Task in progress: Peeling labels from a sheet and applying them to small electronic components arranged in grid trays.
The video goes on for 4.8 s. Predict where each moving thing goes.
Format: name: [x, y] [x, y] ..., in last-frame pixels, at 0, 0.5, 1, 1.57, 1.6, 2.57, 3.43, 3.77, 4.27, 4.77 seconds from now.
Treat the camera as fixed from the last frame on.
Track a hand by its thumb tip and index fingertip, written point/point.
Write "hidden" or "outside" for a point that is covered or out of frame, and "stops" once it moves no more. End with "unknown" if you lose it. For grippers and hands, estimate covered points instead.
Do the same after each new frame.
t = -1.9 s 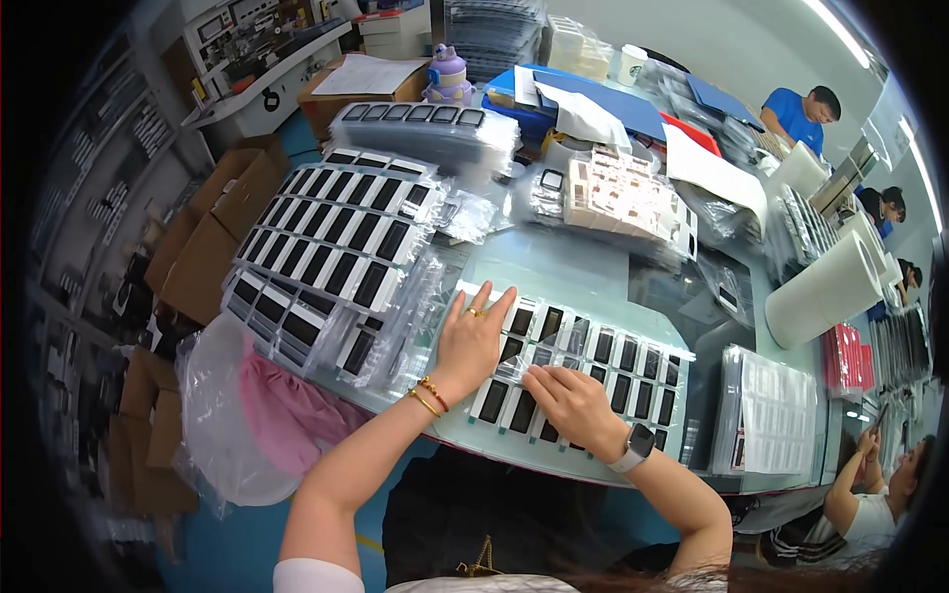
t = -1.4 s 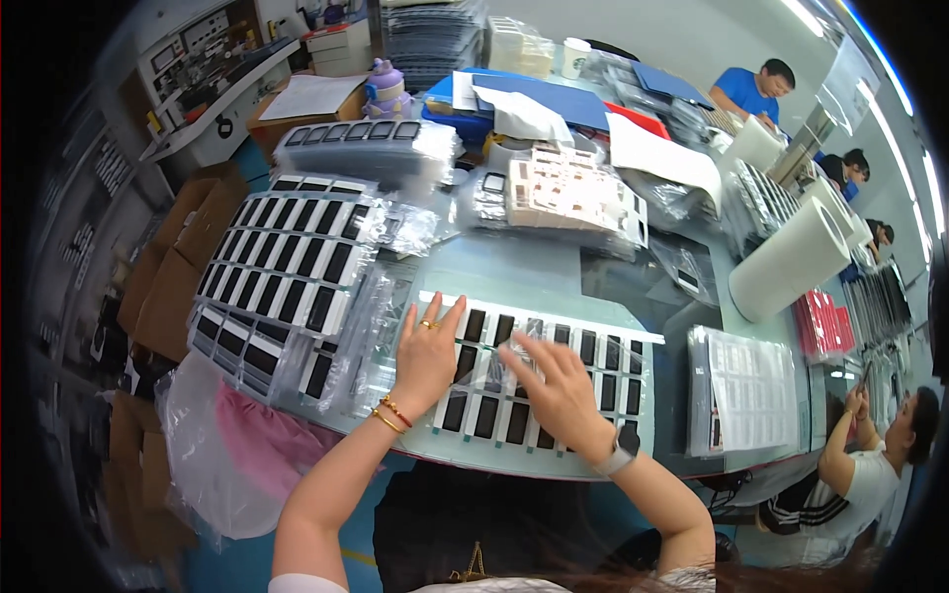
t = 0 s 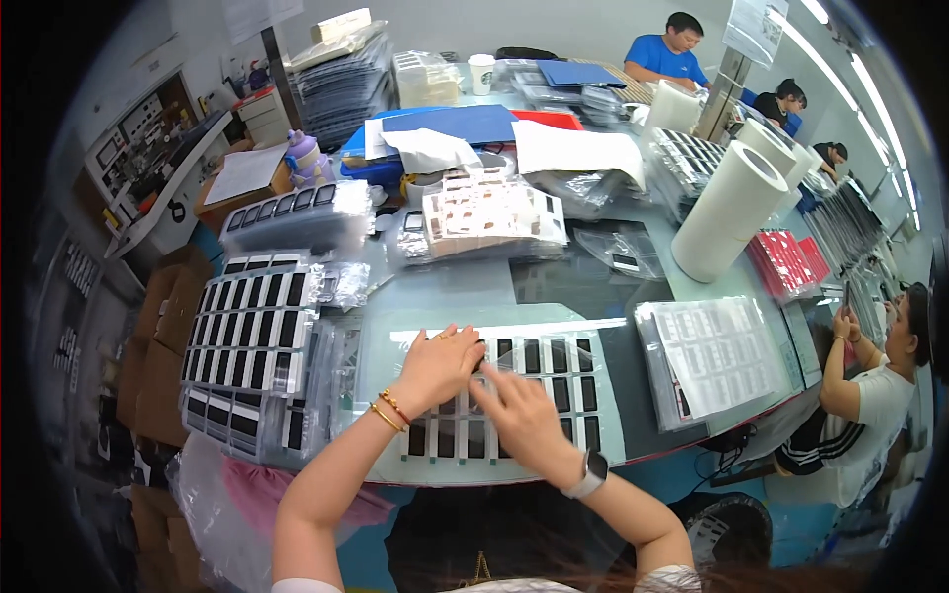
clear plastic protective film: [507, 394] [512, 396] [511, 396] [516, 398] [517, 398] [504, 401] [502, 399] [502, 398] [500, 408] [490, 407]
left hand: [481, 354]/[477, 331] [521, 361]/[527, 340] [527, 358]/[530, 336] [545, 362]/[548, 341] [545, 363]/[548, 343] [403, 360]/[412, 340] [413, 380]/[414, 352] [412, 381]/[413, 352] [408, 358]/[405, 337] [405, 327]/[403, 327]
right hand: [498, 410]/[479, 380] [512, 393]/[512, 379] [525, 393]/[523, 369] [539, 390]/[542, 380] [538, 391]/[541, 382] [442, 432]/[430, 399] [494, 442]/[466, 434] [519, 448]/[485, 445] [524, 446]/[498, 446] [495, 441]/[468, 434]

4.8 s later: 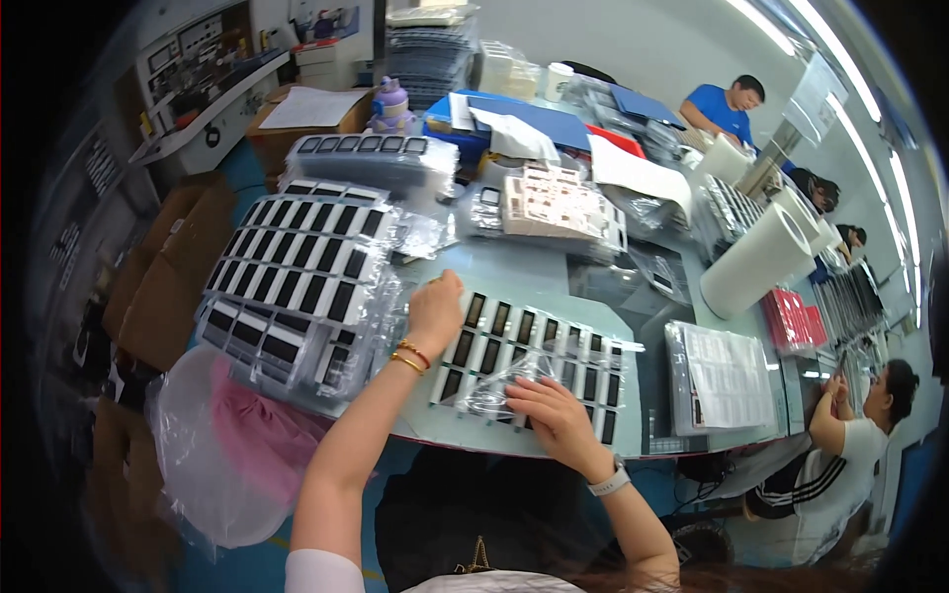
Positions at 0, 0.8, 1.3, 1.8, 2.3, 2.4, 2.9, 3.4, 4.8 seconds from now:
clear plastic protective film: [534, 381] [522, 383] [522, 388] [525, 393] [528, 401] [533, 401] [533, 401] [530, 401] [525, 401]
left hand: [456, 292]/[453, 292] [433, 302]/[449, 280] [438, 302]/[452, 276] [430, 390]/[451, 379] [438, 394]/[450, 376] [438, 394]/[449, 377] [547, 357]/[565, 338] [559, 364]/[566, 342] [540, 338]/[553, 316]
right hand: [530, 415]/[509, 403] [516, 431]/[495, 420] [507, 430]/[486, 407] [476, 426]/[459, 407] [486, 445]/[470, 427] [490, 448]/[471, 424] [574, 389]/[565, 361] [557, 398]/[559, 377] [565, 423]/[574, 385]

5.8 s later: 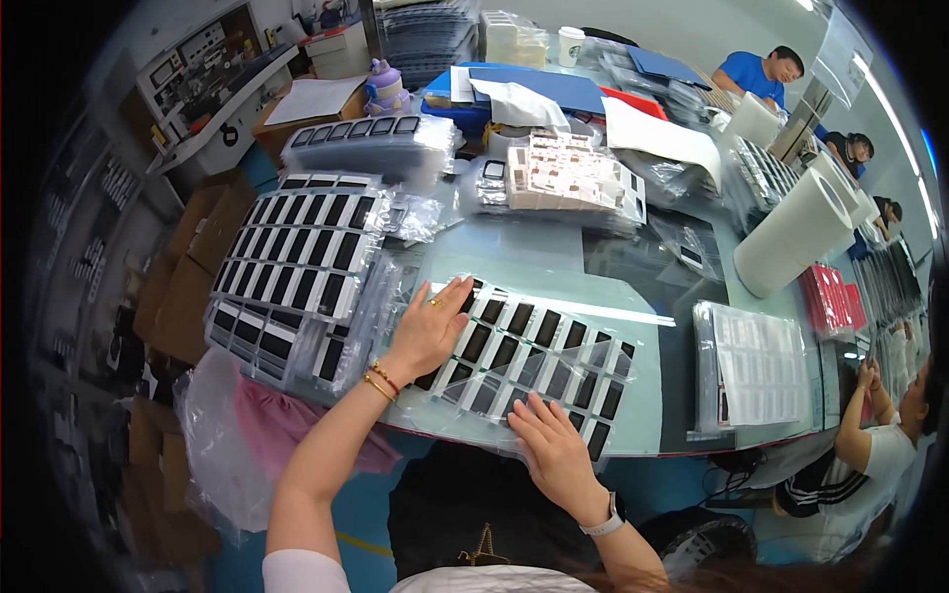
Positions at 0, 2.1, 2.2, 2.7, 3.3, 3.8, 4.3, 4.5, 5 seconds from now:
clear plastic protective film: [540, 391] [535, 422] [538, 421] [537, 420] [534, 432] [538, 440] [547, 439] [548, 434] [568, 423]
left hand: [464, 315]/[469, 281] [445, 382]/[451, 369] [444, 381]/[449, 370] [498, 388]/[506, 358] [499, 373]/[518, 348] [501, 376]/[518, 348] [421, 375]/[428, 338] [414, 383]/[423, 351] [410, 382]/[422, 352]
right hand: [521, 440]/[512, 416] [539, 474]/[520, 460] [549, 474]/[530, 463] [552, 467]/[539, 460] [536, 483]/[525, 473] [537, 499]/[525, 489] [480, 524]/[475, 459] [480, 479]/[463, 440] [532, 483]/[506, 466]

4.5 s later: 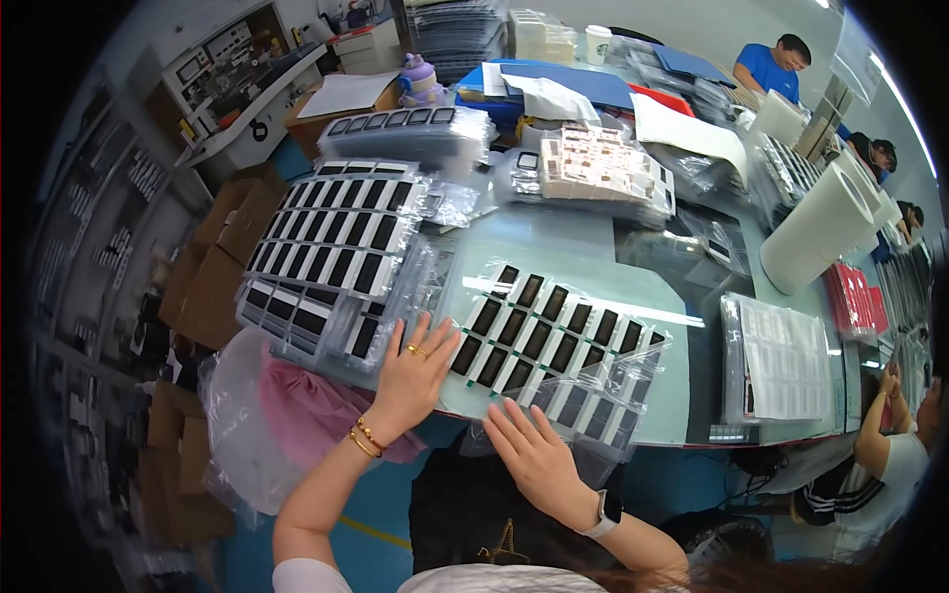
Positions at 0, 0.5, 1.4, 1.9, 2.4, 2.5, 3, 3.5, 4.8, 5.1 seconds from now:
clear plastic protective film: [575, 420] [596, 408] [610, 415] [597, 416] [598, 399] [580, 397] [562, 408] [538, 431] [573, 497] [573, 539]
sheet of black rectangular components with white labels: [556, 356] [556, 356] [556, 356] [564, 352] [562, 335] stops
left hand: [444, 365]/[454, 334] [440, 364]/[453, 335] [528, 390]/[540, 369] [567, 287]/[566, 281] [576, 312]/[594, 299] [577, 333]/[601, 319] [574, 338]/[598, 330] [572, 334]/[596, 329] [575, 334]/[598, 328] [590, 356]/[618, 335]
right hand: [506, 463]/[491, 422] [557, 469]/[532, 450] [589, 483]/[566, 475] [641, 458]/[630, 421] [639, 377]/[636, 347] [629, 377]/[626, 354] [608, 388]/[606, 376] [605, 428]/[605, 414] [600, 532]/[602, 515] [624, 541]/[628, 540]

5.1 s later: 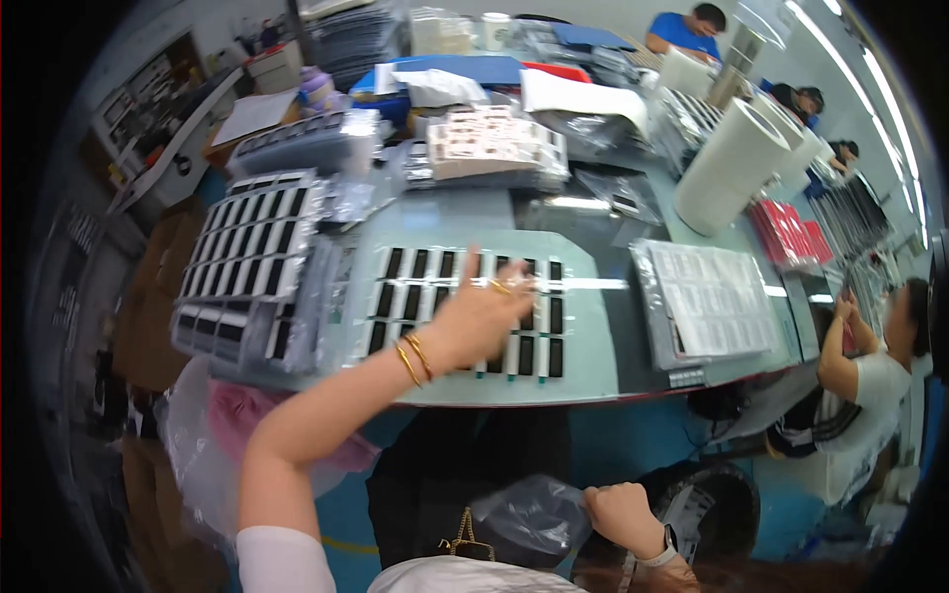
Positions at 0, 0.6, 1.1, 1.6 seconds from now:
clear plastic protective film: [534, 514] [139, 372] hidden hidden
left hand: [506, 325]/[532, 301] [147, 436]/[139, 422] [222, 458]/[212, 453] [463, 434]/[472, 426]
right hand: [588, 510]/[592, 507] [484, 441]/[460, 416] [611, 390]/[614, 381] [579, 385]/[584, 379]

